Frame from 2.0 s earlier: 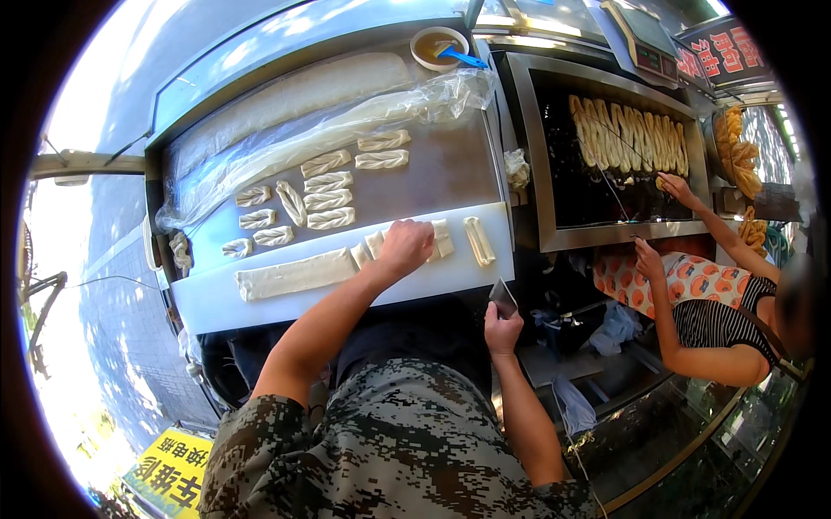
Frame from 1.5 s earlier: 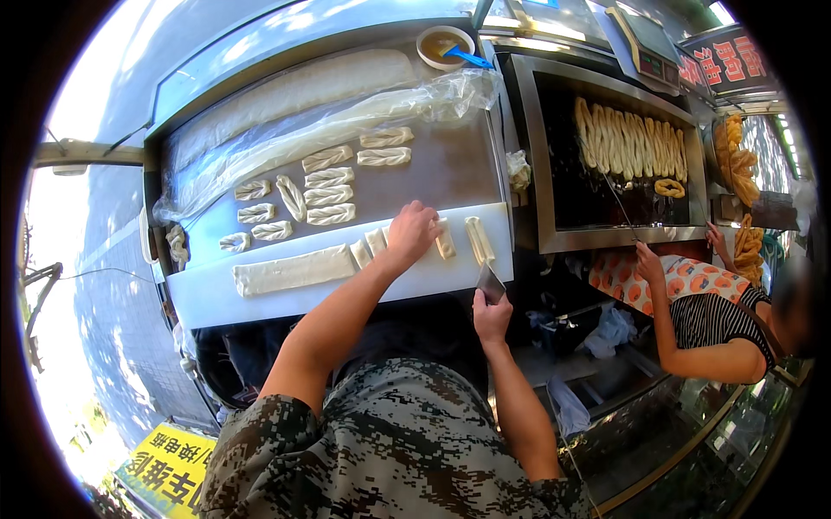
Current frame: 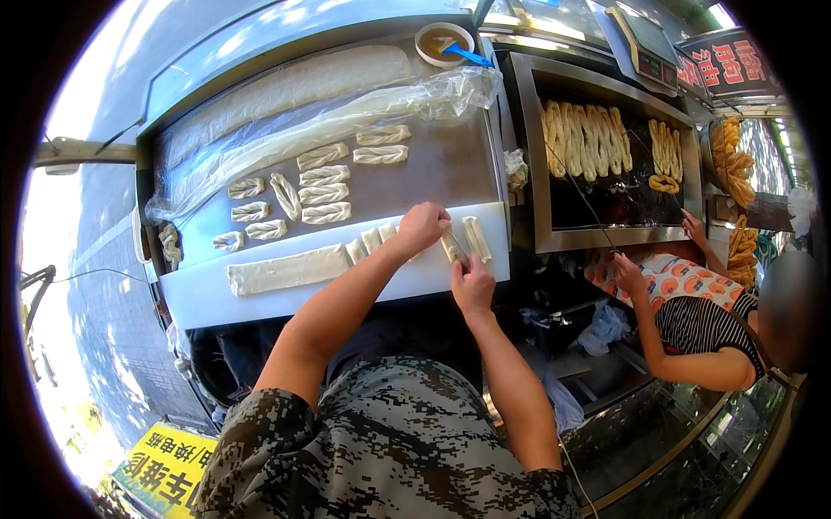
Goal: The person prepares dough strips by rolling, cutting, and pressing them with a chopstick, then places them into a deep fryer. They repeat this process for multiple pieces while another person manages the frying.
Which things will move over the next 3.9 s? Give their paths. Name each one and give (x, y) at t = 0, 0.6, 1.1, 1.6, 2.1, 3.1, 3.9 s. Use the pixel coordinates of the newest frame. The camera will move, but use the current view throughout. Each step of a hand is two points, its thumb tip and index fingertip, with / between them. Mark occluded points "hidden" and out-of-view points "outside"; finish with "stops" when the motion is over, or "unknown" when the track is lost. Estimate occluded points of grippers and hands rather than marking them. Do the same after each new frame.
metal dough scraper: (464, 263) (448, 231) (482, 293) (469, 282) (460, 287) (430, 269) (456, 298)
short dough strip: (452, 245) (443, 229) stops
short dough strip: (409, 243) (409, 243) (409, 243) (409, 243) (426, 268) (426, 261) (422, 252)
left hand: (445, 222)/(444, 218) (437, 207)/(437, 205) (387, 240)/(382, 237) (411, 239)/(403, 230) (431, 252)/(434, 246) (417, 236)/(420, 234) (366, 258)/(359, 256)
right hand: (458, 260)/(464, 263) (450, 248)/(457, 245) (474, 301)/(479, 297) (462, 287)/(466, 285) (456, 291)/(465, 285) (436, 278)/(441, 276) (451, 301)/(454, 302)

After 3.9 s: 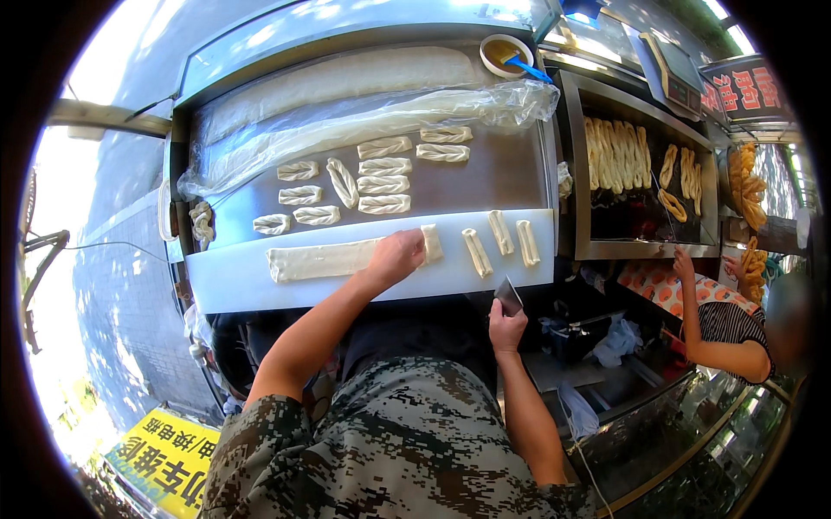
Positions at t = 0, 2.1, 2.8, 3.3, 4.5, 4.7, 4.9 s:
metal dough scraper: (508, 296) (501, 295) (226, 233) (223, 222) stops
short dough strip: (527, 243) (527, 243) (527, 243) (527, 243) (537, 239) (532, 232) (534, 220)
left hand: (420, 252)/(414, 249) (436, 227)/(435, 215) (235, 258)/(229, 247) (453, 232)/(450, 214) (527, 254)/(535, 229) (515, 232)/(517, 219) (525, 218)/(523, 198)
right hand: (496, 300)/(498, 302) (485, 290)/(486, 291) (480, 266)/(483, 261) (541, 276)/(544, 273) (553, 237)/(544, 235) (548, 236)/(545, 223) (549, 226)/(545, 218)

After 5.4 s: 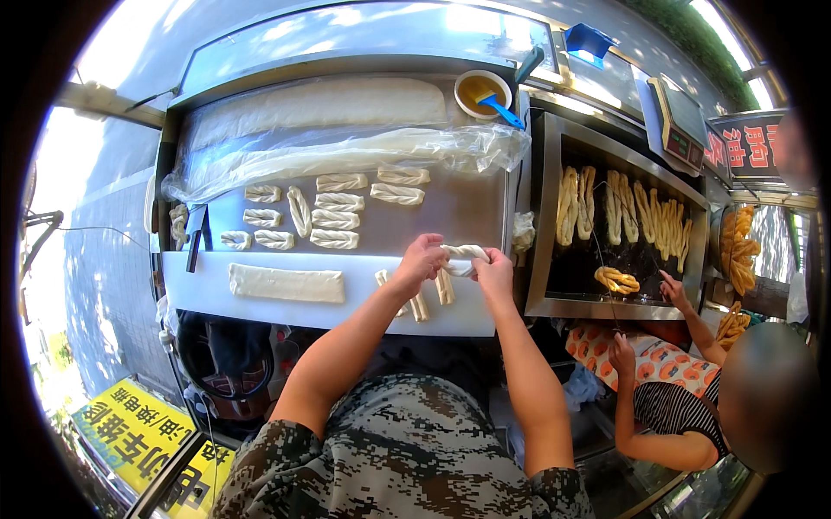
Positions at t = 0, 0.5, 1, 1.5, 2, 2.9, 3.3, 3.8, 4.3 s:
short dough strip: (444, 287) (445, 286) (458, 296) (475, 291) (485, 276) (462, 218) stops
short dough strip: (419, 305) (419, 305) (419, 305) (419, 305) (419, 305) (419, 302) (442, 301) (464, 283) (464, 269)
left hand: (448, 255)/(442, 236) (443, 268)/(437, 256) (456, 289)/(451, 280) (460, 301)/(471, 285) (483, 285)/(481, 260) (411, 287)/(406, 277) (437, 294)/(438, 281) (448, 284)/(455, 269) (463, 277)/(456, 253)
right hand: (475, 257)/(477, 249) (482, 272)/(488, 263) (458, 310)/(460, 295) (489, 288)/(484, 281) (502, 268)/(485, 266) (465, 283)/(469, 275) (442, 312)/(440, 301) (476, 287)/(475, 276) (483, 263)/(469, 264)

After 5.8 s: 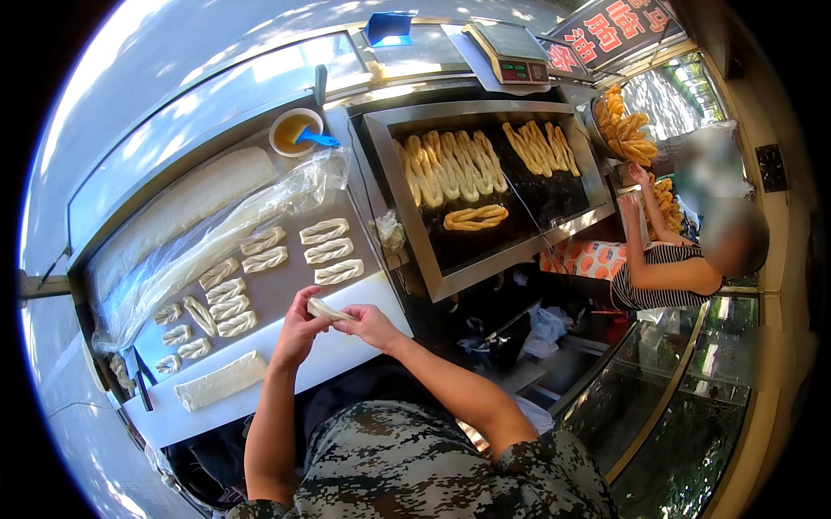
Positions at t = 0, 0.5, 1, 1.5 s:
short dough strip: (327, 311) (352, 298) (321, 305) (295, 215)
left hand: (328, 321)/(323, 294) (322, 298)/(319, 287) (335, 299)/(324, 290) (302, 220)/(292, 212)
right hand: (335, 324)/(333, 323) (362, 298)/(362, 286) (346, 294)/(343, 295) (337, 206)/(347, 193)

